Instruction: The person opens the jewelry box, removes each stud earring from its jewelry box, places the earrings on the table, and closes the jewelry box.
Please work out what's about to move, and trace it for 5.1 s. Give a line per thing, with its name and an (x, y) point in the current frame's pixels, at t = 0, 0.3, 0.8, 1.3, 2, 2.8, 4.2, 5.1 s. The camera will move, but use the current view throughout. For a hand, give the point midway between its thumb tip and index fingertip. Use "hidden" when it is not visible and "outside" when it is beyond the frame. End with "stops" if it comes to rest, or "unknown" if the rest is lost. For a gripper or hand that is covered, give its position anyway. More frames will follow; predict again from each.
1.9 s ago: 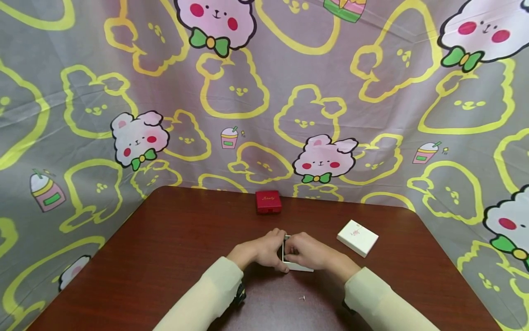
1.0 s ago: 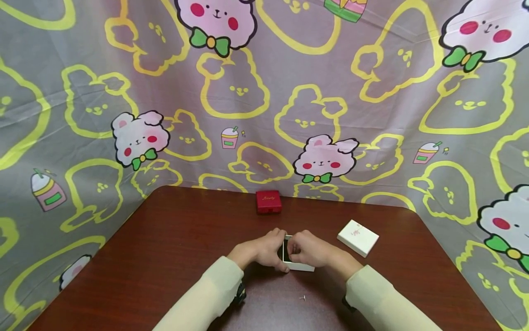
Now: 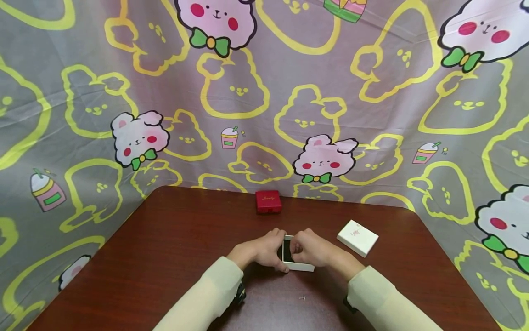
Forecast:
small silver stud earring: (293, 256) (293, 256) (294, 255) (295, 255) (298, 254) (304, 252) stops
right hand: (294, 258) (294, 258) (295, 257) (296, 256) (299, 255) (308, 253) stops

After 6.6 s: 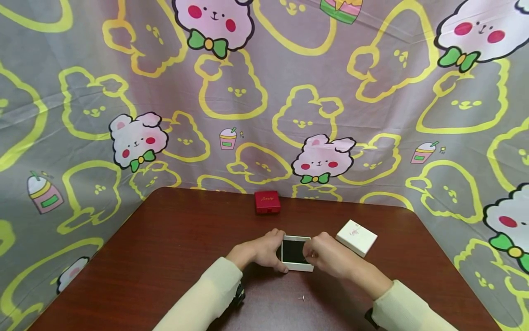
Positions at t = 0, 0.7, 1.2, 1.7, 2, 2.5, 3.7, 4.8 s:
small silver stud earring: (307, 258) (305, 263) (303, 267) (301, 274) (300, 280) (301, 289) (301, 299) (306, 303)
right hand: (308, 261) (308, 267) (304, 271) (302, 278) (301, 282) (301, 291) (303, 303) (304, 296)

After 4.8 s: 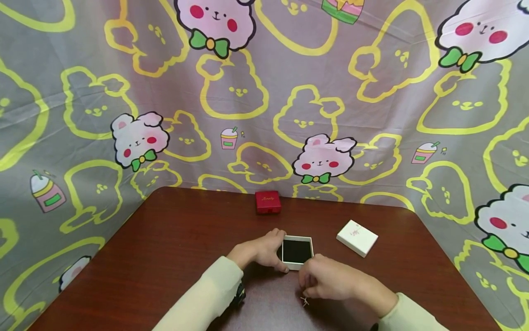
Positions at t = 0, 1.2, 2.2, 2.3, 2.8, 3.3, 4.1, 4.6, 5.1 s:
right hand: (304, 295) (311, 265) (320, 247) (322, 247) (330, 243) (337, 239) (347, 237) stops

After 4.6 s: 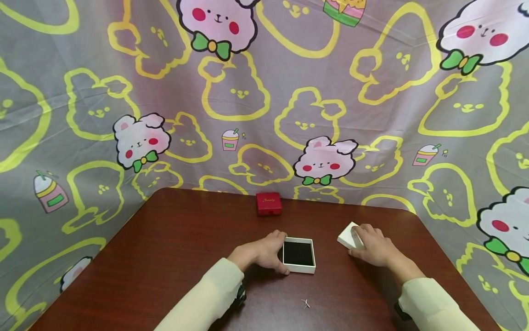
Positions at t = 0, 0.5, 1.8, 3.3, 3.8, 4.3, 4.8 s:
white jewelry box lid: (353, 237) (353, 236) (350, 236) (337, 234) (333, 232) (328, 235) (326, 235)
right hand: (351, 242) (352, 241) (348, 239) (336, 233) (333, 233) (327, 236) (325, 239)

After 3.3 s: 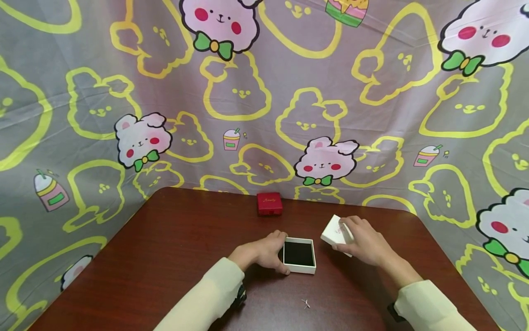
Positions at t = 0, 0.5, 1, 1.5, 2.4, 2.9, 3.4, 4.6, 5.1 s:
white jewelry box lid: (339, 234) (335, 233) (331, 236) (329, 237) (323, 244) (321, 246) (319, 247) (313, 245) (310, 245)
right hand: (337, 234) (334, 234) (328, 237) (326, 239) (322, 246) (319, 248) (316, 251) (310, 248) (307, 248)

